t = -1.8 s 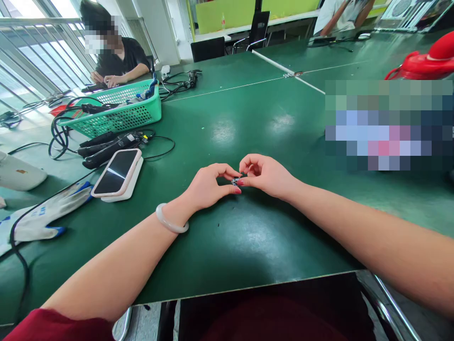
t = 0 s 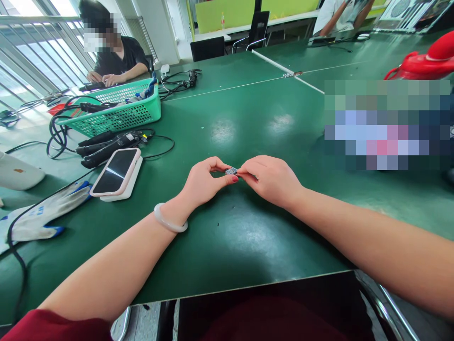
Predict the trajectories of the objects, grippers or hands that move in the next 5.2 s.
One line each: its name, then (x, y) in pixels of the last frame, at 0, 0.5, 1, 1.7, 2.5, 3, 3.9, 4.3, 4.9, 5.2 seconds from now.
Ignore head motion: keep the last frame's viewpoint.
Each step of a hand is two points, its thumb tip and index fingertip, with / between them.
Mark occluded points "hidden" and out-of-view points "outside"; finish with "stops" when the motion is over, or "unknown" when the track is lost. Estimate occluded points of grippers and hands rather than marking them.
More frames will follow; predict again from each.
left hand: (239, 178)/(230, 172) (235, 170)/(227, 167) (234, 169)/(228, 166) (234, 170)/(229, 166) (235, 181)/(231, 171) (238, 185)/(233, 175) (237, 174)/(240, 167) (188, 159)/(192, 153) (164, 165)/(166, 164) (163, 159)/(165, 158)
right hand: (240, 172)/(240, 177) (241, 169)/(234, 165) (241, 177)/(242, 180) (237, 178)/(238, 184) (250, 170)/(250, 177) (241, 170)/(238, 176) (230, 180)/(237, 177) (235, 173)/(239, 173) stops

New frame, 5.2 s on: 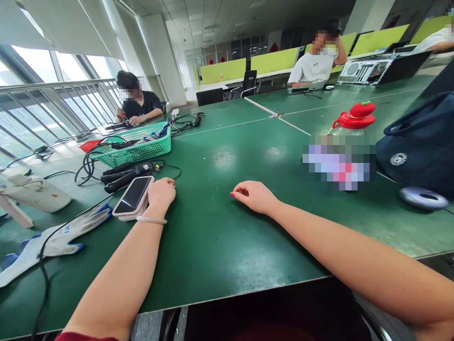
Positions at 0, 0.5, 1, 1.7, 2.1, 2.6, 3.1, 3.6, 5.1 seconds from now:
small grey switch housing: hidden hidden hidden (227, 194) (230, 195) (230, 196) (218, 189) (220, 191) (227, 198)
left hand: (174, 185)/(175, 184) (217, 185)/(222, 181) (222, 190)/(227, 189) (229, 196)/(233, 188) (231, 200)/(238, 189) (232, 204)/(237, 193) (222, 193)/(221, 185) (220, 196)/(225, 186) (229, 202)/(226, 196)
right hand: (232, 193)/(235, 197) (231, 204)/(229, 198) (233, 203)/(232, 204) (237, 194)/(232, 195) (234, 195)/(234, 190) (234, 197)/(236, 190) (239, 199)/(231, 199) (236, 200)/(233, 203) (233, 197)/(234, 202)

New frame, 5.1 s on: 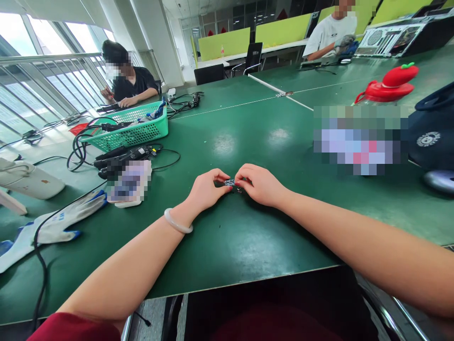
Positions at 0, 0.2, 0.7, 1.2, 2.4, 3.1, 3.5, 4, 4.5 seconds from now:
right hand: (237, 182)/(237, 187) (236, 183)/(236, 187) (237, 183)/(238, 186) (240, 192)/(242, 192) (236, 186)/(240, 183) (233, 194)/(232, 193) (237, 182)/(233, 183) (238, 182)/(233, 180) (235, 180)/(233, 180)

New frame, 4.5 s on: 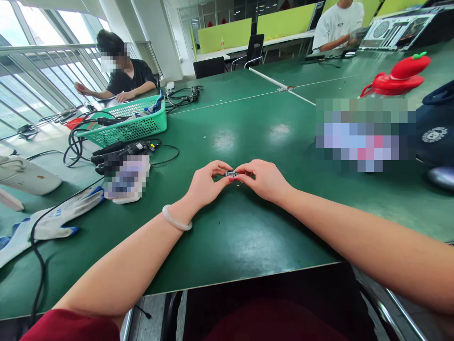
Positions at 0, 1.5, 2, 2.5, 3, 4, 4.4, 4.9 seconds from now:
left hand: (234, 178)/(231, 172) (234, 178)/(233, 177) (235, 178)/(232, 175) (236, 181)/(233, 173) (234, 181)/(231, 174) (233, 186)/(229, 179) (233, 187)/(229, 180) (237, 189)/(231, 184)
right hand: (235, 176)/(233, 176) (237, 176)/(234, 178) (236, 175)/(234, 178) (239, 176)/(233, 176) (241, 172)/(232, 173) (247, 179)/(247, 184) (247, 181)/(248, 185) (239, 178)/(236, 183)

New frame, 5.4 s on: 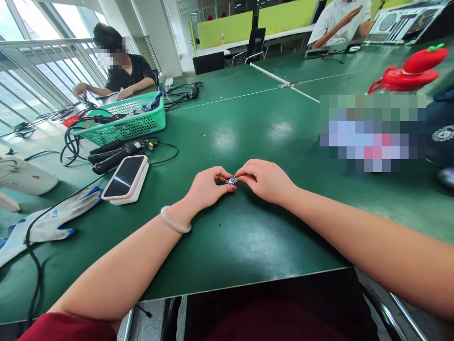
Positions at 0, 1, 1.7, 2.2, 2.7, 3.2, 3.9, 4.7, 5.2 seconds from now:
small grey switch housing: (232, 180) hidden hidden hidden hidden hidden (223, 171) (235, 179) (228, 177)
left hand: (237, 188)/(231, 182) (176, 167)/(182, 163) (169, 168)/(171, 167) (214, 166)/(217, 163) (226, 167)/(228, 164) (222, 163)/(225, 163) (226, 176)/(229, 166) (238, 186)/(239, 169) (233, 182)/(236, 174)
right hand: (239, 178)/(235, 180) (241, 169)/(245, 176) (243, 164)/(247, 175) (237, 183)/(236, 178) (237, 180)/(234, 178) (230, 188)/(223, 181) (238, 181)/(234, 183) (235, 176)/(237, 181) (245, 180)/(246, 183)

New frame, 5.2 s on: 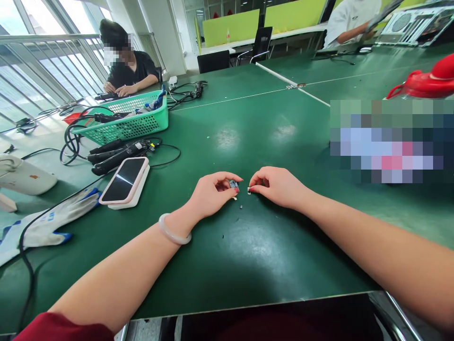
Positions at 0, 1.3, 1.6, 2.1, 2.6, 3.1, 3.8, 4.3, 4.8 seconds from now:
small grey switch housing: (233, 184) (238, 189) (233, 183) (229, 182) (235, 188) (228, 174) (236, 184) (234, 180) (237, 185)
tiny metal contact clip: (241, 207) (241, 207) (241, 207) (241, 207) (241, 207) (241, 207) (241, 207) (241, 207) (246, 192)
left hand: (238, 189)/(242, 181) (244, 197)/(242, 188) (235, 188)/(233, 179) (232, 188)/(231, 180) (242, 194)/(238, 187) (234, 177)/(229, 170) (244, 194)/(233, 186) (241, 188)/(231, 181) (243, 195)/(235, 185)
right hand: (251, 187)/(252, 190) (245, 190)/(243, 193) (244, 192)/(242, 194) (238, 193)/(240, 196) (240, 188)/(241, 191) (242, 204)/(238, 204) (245, 185)/(245, 188) (246, 182)/(242, 179) (251, 188)/(253, 193)

